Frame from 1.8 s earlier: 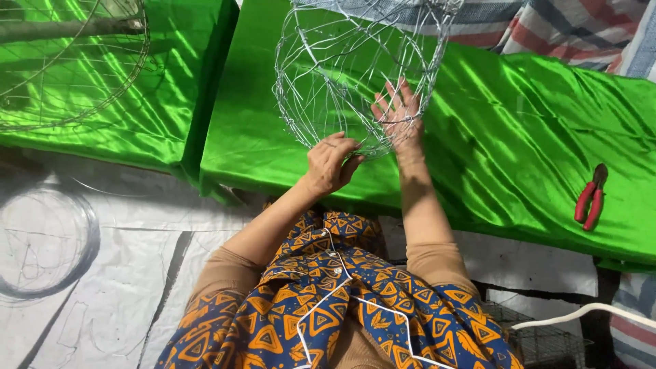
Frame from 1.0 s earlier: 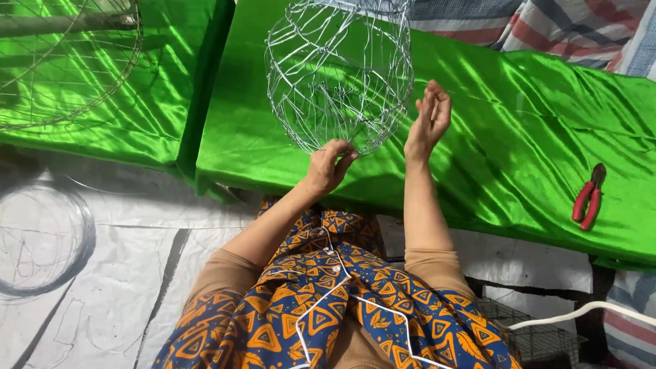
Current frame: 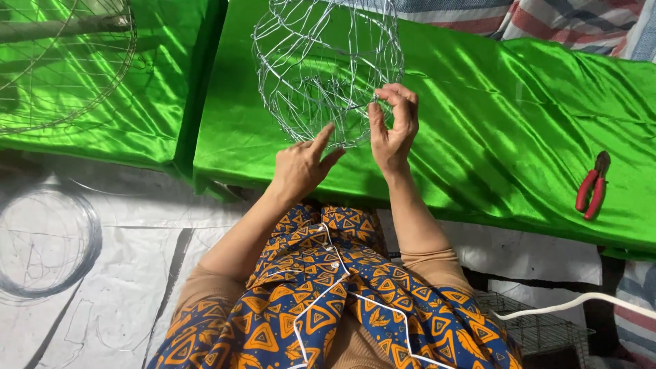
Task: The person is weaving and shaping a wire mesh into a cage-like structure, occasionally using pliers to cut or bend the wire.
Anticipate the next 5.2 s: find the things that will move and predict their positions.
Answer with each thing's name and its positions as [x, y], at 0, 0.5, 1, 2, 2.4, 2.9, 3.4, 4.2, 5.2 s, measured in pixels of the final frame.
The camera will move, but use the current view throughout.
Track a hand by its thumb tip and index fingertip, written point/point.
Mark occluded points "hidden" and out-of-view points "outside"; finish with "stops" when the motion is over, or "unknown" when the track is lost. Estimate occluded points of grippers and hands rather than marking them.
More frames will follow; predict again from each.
silver woven wire cage: [328, 64] [336, 71] [344, 70] [351, 74] [345, 72] [329, 70] [323, 74] [322, 80] [324, 81]
left hand: [340, 148]/[332, 126] [318, 103]/[305, 76] [339, 127]/[322, 102] [349, 136]/[336, 113] [330, 130]/[317, 106] [339, 108]/[327, 82] [344, 97]/[323, 90] [337, 110]/[326, 94] [333, 106]/[319, 105]
right hand: [373, 101]/[375, 93] [385, 104]/[396, 96] [367, 125]/[407, 101] [389, 107]/[407, 96] [373, 106]/[392, 96] [355, 113]/[365, 91] [359, 113]/[369, 86] [343, 101]/[340, 99] [335, 118]/[347, 100]

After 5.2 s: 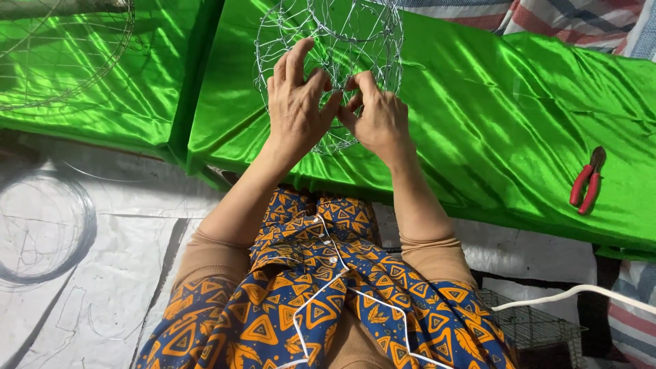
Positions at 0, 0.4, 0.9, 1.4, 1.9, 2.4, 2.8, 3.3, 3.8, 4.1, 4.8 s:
left hand: [337, 90]/[323, 89] [338, 90]/[324, 87] [331, 84]/[323, 79] [336, 90]/[333, 66] [330, 79]/[327, 76] [337, 88]/[336, 45] [347, 92]/[346, 46] [347, 87]/[358, 51] [370, 85]/[364, 57] [376, 82]/[367, 65] [368, 74]/[359, 59]
right hand: [339, 103]/[352, 85] [343, 99]/[351, 84] [354, 99]/[361, 66] [339, 105]/[349, 72] [337, 114]/[342, 97] [364, 90]/[371, 68] [382, 54]/[397, 20] [381, 46]/[384, 19] [382, 49]/[389, 31] [387, 45]/[392, 46] [414, 58]/[418, 48]

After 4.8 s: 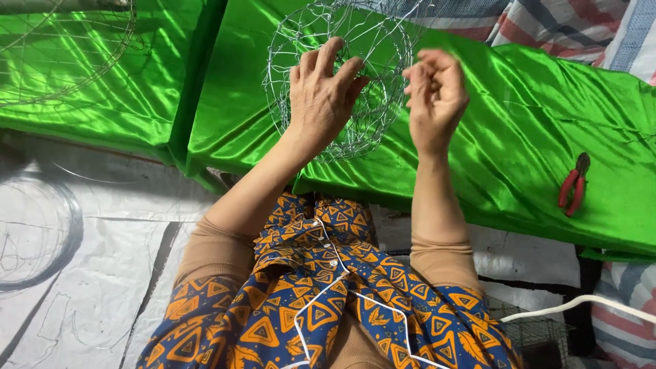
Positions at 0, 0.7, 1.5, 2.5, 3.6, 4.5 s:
left hand: [368, 78]/[359, 63] [357, 96]/[362, 61] [359, 99]/[364, 63] [340, 87]/[344, 51] [341, 102]/[348, 59] [342, 92]/[348, 54]
right hand: [414, 63]/[419, 54] [388, 79]/[392, 61] [376, 79]/[380, 73] [365, 98]/[365, 86] [370, 72]/[371, 75] [372, 110]/[376, 88]

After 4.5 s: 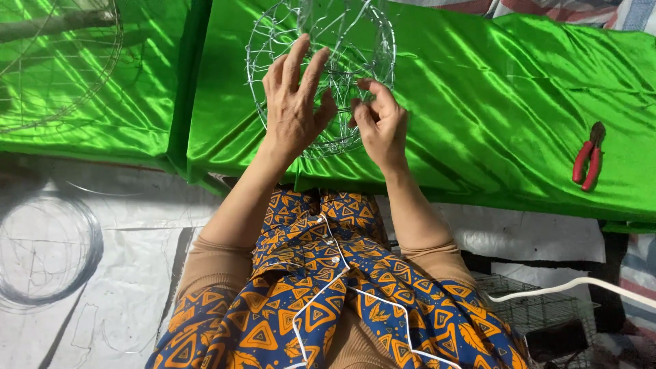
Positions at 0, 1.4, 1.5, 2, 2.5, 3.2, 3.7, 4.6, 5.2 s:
silver woven wire cage: [322, 68] [348, 63] [348, 63] [348, 63] [348, 63] [353, 51] [361, 50] [401, 45] [453, 50]
left hand: [325, 89]/[325, 49] [305, 144]/[281, 114] [302, 158]/[283, 127] [301, 183]/[289, 155] [277, 118]/[258, 87] [310, 103]/[280, 61] [295, 84]/[285, 66] [292, 91]/[281, 56] [245, 115]/[228, 84]
right hand: [357, 103]/[358, 81] [386, 138]/[395, 115] [394, 152]/[396, 136] [389, 180]/[382, 175] [353, 128]/[354, 124] [390, 112]/[399, 93] [408, 93]/[410, 83] [464, 80]/[465, 62] [535, 75]/[526, 64]

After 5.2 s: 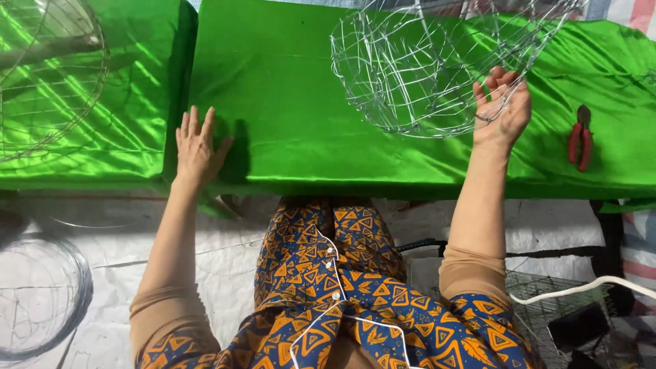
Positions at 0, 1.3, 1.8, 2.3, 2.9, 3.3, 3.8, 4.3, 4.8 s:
silver woven wire cage: [436, 64] [352, 89] [353, 91] [345, 92] [314, 93] [304, 93] [337, 87] stops
left hand: [232, 141]/[212, 111] [275, 103]/[290, 98] [270, 104]/[290, 101] [264, 109]/[281, 103] [237, 120]/[254, 115] [226, 121]/[245, 115] [251, 111]/[274, 105] [242, 171]/[245, 141] [251, 294]/[289, 252]
right hand: [519, 86]/[509, 75] [429, 71]/[407, 63] [431, 71]/[418, 57] [411, 118]/[401, 106] [380, 130]/[377, 119] [366, 134]/[366, 122] [390, 127]/[391, 118] [393, 126]/[390, 114] [394, 121]/[393, 115]

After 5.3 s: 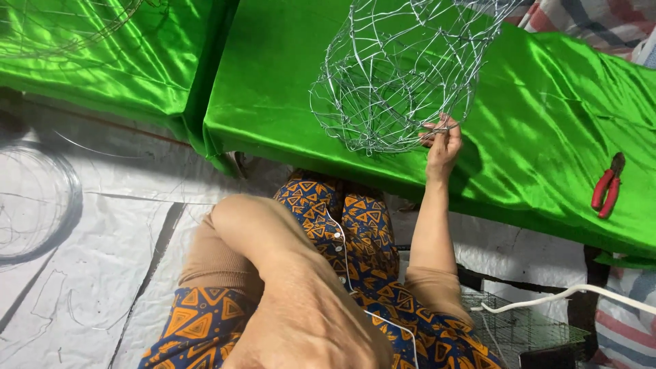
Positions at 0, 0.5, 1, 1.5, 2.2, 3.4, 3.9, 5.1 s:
silver woven wire cage: [400, 72] [399, 69] [401, 68] [406, 67] [408, 74] [395, 53] stops
left hand: [276, 245]/[320, 222] [260, 316]/[323, 288] [313, 98]/[306, 69] [347, 125]/[335, 81] [349, 128]/[345, 91] [337, 117]/[334, 89] [310, 82]/[300, 59] [329, 46]/[321, 12]
right hand: [445, 120]/[444, 112] [446, 120]/[445, 112] [447, 117]/[444, 109] [445, 128]/[454, 123] [421, 136]/[419, 126] [426, 113]/[410, 120] [425, 112]/[411, 114] [415, 117]/[411, 109]

